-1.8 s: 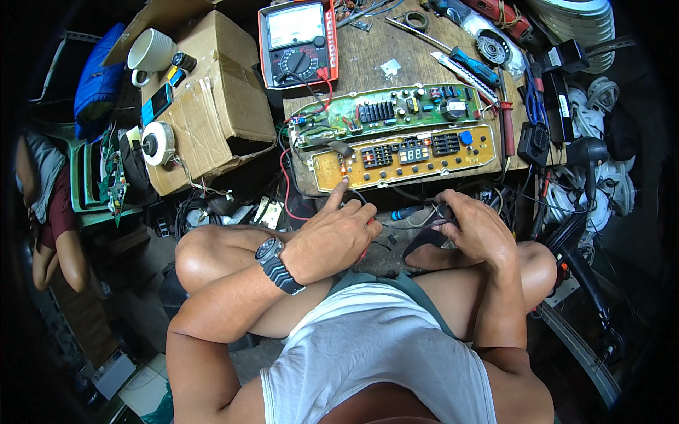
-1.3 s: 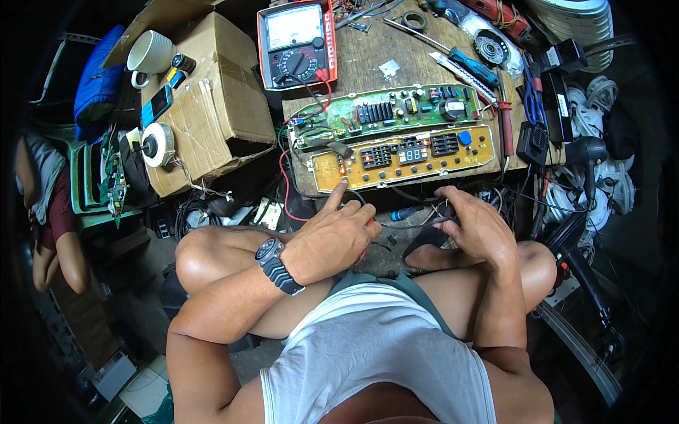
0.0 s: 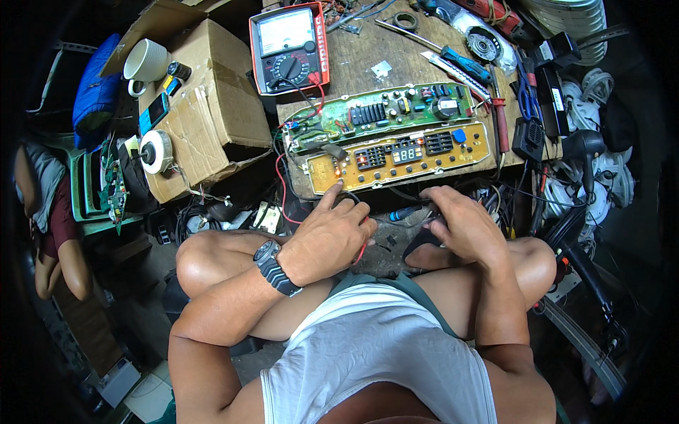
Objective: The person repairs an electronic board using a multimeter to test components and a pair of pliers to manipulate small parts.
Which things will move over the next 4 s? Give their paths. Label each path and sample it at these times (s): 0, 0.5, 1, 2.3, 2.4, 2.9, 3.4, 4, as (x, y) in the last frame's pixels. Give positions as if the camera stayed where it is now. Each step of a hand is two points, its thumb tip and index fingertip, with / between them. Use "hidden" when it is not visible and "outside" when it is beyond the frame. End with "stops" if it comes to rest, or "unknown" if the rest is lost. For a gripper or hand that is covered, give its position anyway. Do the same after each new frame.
left hand: (367, 242)/(367, 229) (368, 238)/(367, 228) (368, 243)/(368, 233) (365, 242)/(364, 233) (366, 241)/(365, 232) (381, 253)/(378, 243) (393, 258)/(392, 246) (381, 252)/(383, 242)
right hand: (433, 224)/(426, 194) (406, 220)/(397, 193) (382, 170)/(390, 159) (387, 169)/(394, 160) (387, 172)/(394, 162) (400, 254)/(394, 232) (416, 248)/(420, 237) (434, 238)/(432, 224)

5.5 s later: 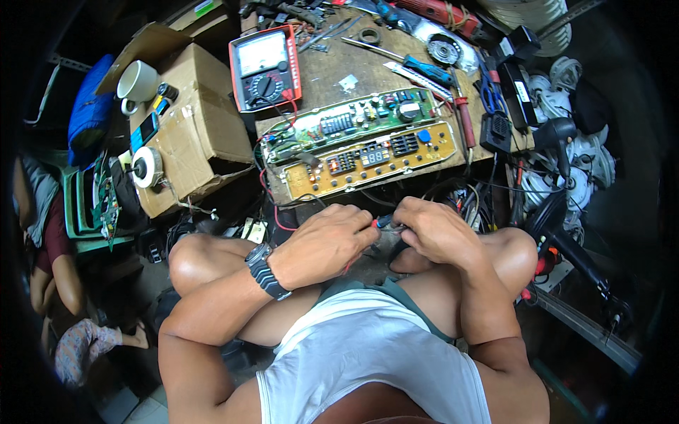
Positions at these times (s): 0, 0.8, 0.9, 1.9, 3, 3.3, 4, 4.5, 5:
red multimeter probe: (372, 225) (355, 249) (358, 248) (347, 255) (347, 245) (350, 250) stops
right hand: (406, 233)/(399, 221) (562, 245)/(569, 247) (588, 270)/(591, 273) (561, 408)/(564, 413) (470, 161)/(468, 152) (450, 185)/(453, 143) (445, 183)/(448, 134) stops

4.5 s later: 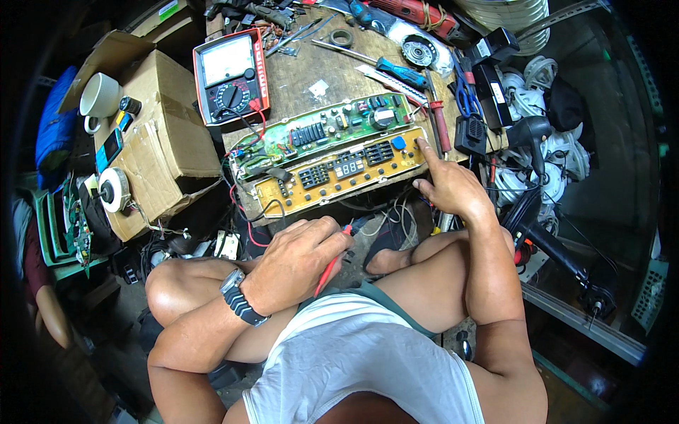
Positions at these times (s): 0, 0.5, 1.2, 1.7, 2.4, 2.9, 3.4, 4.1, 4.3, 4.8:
red multimeter probe: (329, 268) (332, 269) (333, 269) (333, 270) (333, 270) (332, 271) (206, 166) (222, 164) stops
left hand: (338, 261)/(346, 247) (340, 260)/(346, 245) (341, 261)/(346, 247) (341, 261)/(346, 247) (342, 262)/(346, 247) (340, 261)/(345, 247) (229, 163)/(228, 150) (226, 154)/(232, 135) (230, 155)/(234, 138) (227, 154)/(230, 141)

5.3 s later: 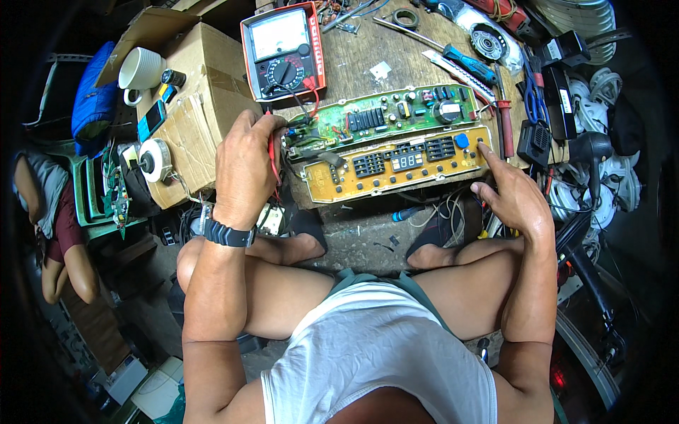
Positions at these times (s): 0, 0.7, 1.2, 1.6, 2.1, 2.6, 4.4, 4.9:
red multimeter probe: (272, 146) (272, 147) (262, 149) (250, 149) (261, 150) (262, 153) (261, 155) (266, 156)
left hand: (274, 136)/(276, 125) (273, 138)/(276, 127) (268, 135)/(270, 124) (258, 141)/(258, 132) (266, 142)/(269, 131) (265, 145)/(270, 132) (266, 146)/(272, 136) (273, 149)/(278, 136)

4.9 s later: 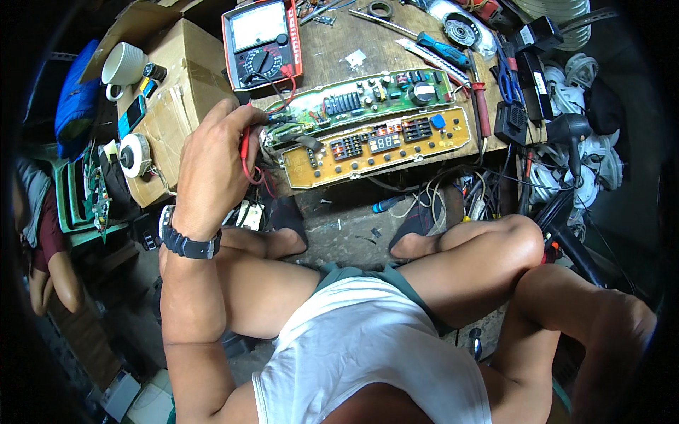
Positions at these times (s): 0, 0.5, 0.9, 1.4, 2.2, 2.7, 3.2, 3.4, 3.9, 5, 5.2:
red multimeter probe: (245, 140) (245, 141) (251, 164) (324, 231) (332, 220) (334, 218) (332, 218) (333, 217) (336, 215) stops
black multimeter probe: hidden hidden hidden (361, 210) hidden hidden (369, 259) (369, 258) (368, 258) (418, 202) (437, 188)
left hand: (253, 133)/(257, 120) (250, 136)/(256, 122) (259, 154)/(266, 138) (324, 234)/(347, 209) (323, 248)/(327, 235) (322, 248)/(331, 228) (318, 245)/(330, 227) (317, 243)/(331, 226) (320, 243)/(335, 221) (325, 245)/(337, 220) (326, 244)/(338, 219)

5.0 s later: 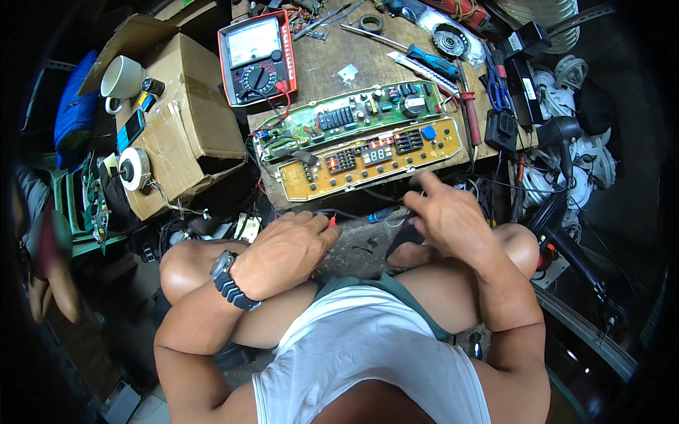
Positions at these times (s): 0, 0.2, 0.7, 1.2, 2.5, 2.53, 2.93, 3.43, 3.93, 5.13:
red multimeter probe: (332, 222) (332, 223) (333, 221) (332, 221) (336, 217) (336, 217) (339, 216) (338, 216) (337, 210) (285, 351)
black multimeter probe: (412, 212) (430, 197) (431, 182) (428, 181) (429, 181) (429, 181) (428, 184) (430, 183) (418, 197) (408, 225)
left hand: (322, 256)/(333, 232) (323, 255)/(334, 231) (323, 253)/(335, 229) (323, 254)/(334, 229) (324, 253)/(339, 224) (325, 253)/(339, 223) (327, 252)/(342, 222) (325, 253)/(340, 222) (325, 243)/(340, 218) (240, 370)/(214, 348)
right hand: (418, 223)/(415, 206) (438, 204)/(436, 186) (437, 188)/(435, 175) (434, 190)/(433, 176) (437, 188)/(437, 177) (437, 188)/(437, 177) (437, 193)/(437, 180) (439, 190)/(438, 179) (427, 205)/(420, 190) (422, 230)/(411, 212)

